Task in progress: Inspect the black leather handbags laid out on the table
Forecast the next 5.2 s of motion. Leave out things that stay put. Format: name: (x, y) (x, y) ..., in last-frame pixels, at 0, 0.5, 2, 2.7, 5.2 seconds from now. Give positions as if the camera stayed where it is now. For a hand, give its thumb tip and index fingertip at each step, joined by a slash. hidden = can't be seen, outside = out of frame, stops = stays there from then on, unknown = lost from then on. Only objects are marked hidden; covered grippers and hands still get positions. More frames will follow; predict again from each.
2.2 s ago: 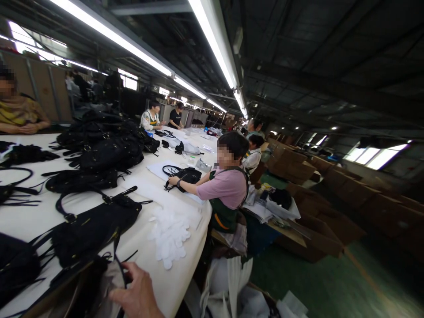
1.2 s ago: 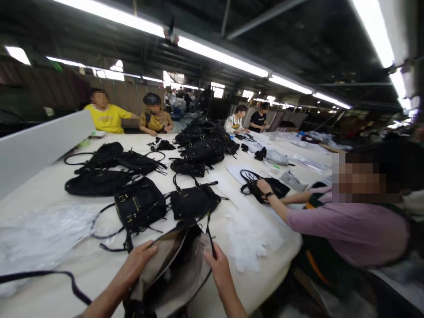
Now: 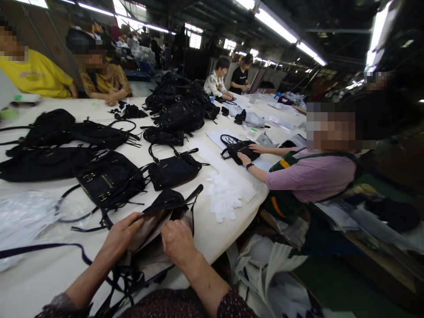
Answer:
black leather handbag with beige lining: (156, 234) (155, 232) (147, 224) (149, 224) (157, 223)
bundled black strap with white wrap: hidden hidden (156, 248) (169, 257) (178, 249)
left hand: (143, 219)/(145, 217) (144, 222)/(146, 219) (147, 226)/(151, 223) (151, 228)/(154, 226) (182, 231)/(181, 237)
right hand: (165, 233)/(164, 233) (162, 240)/(157, 233) (173, 241)/(160, 237) (188, 234)/(186, 237) (184, 228)/(185, 227)

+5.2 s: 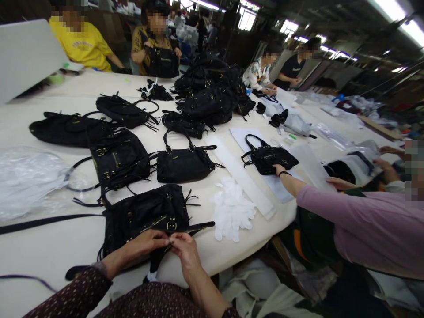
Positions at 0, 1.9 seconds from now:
black leather handbag with beige lining: (146, 221) (148, 199)

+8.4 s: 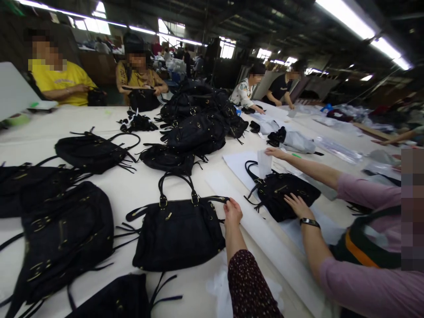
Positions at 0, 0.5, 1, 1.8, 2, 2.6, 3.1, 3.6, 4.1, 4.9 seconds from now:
black leather handbag with beige lining: (113, 300) (113, 300) outside outside outside outside outside outside outside outside
right hand: (229, 201)/(228, 196) (230, 211)/(233, 205) (194, 274)/(194, 254) outside outside outside unknown

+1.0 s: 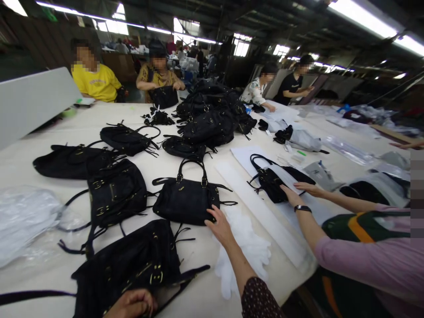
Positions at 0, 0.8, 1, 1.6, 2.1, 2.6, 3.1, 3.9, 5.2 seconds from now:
black leather handbag with beige lining: (138, 256) (103, 305) (101, 317) (109, 301) outside (122, 300) (127, 301) (131, 294) (117, 309)
right hand: (208, 223)/(207, 212) outside outside outside outside outside outside outside outside

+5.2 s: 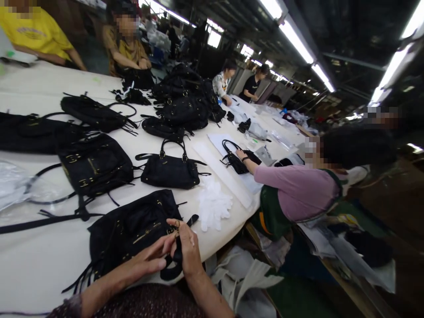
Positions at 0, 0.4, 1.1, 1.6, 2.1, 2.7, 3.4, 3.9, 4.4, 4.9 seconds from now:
black leather handbag with beige lining: (132, 234) (132, 234) (132, 234) (132, 234) (145, 222) (166, 202) (166, 212) (158, 209) (175, 212) (175, 208)
bundled black strap with white wrap: (172, 261) (166, 237) (152, 251) (127, 194) (118, 194) stops
left hand: (165, 258)/(177, 231) (160, 224)/(172, 224) (139, 225)/(151, 229) (86, 201)/(106, 196) (112, 223)/(118, 219) (142, 190)/(134, 173) (143, 209)/(133, 198) (126, 203)/(120, 192) unknown
right hand: (184, 222)/(169, 221) (185, 208)/(178, 204) unknown

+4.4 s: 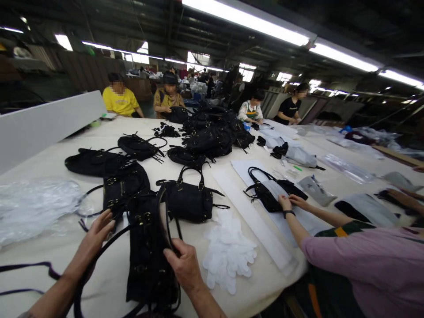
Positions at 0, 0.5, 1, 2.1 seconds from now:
black leather handbag with beige lining: (151, 252) (153, 247) (147, 243) (132, 245)
right hand: (168, 249)/(167, 253) (168, 237)/(169, 226) (162, 222)/(169, 208) (154, 219)/(154, 220)

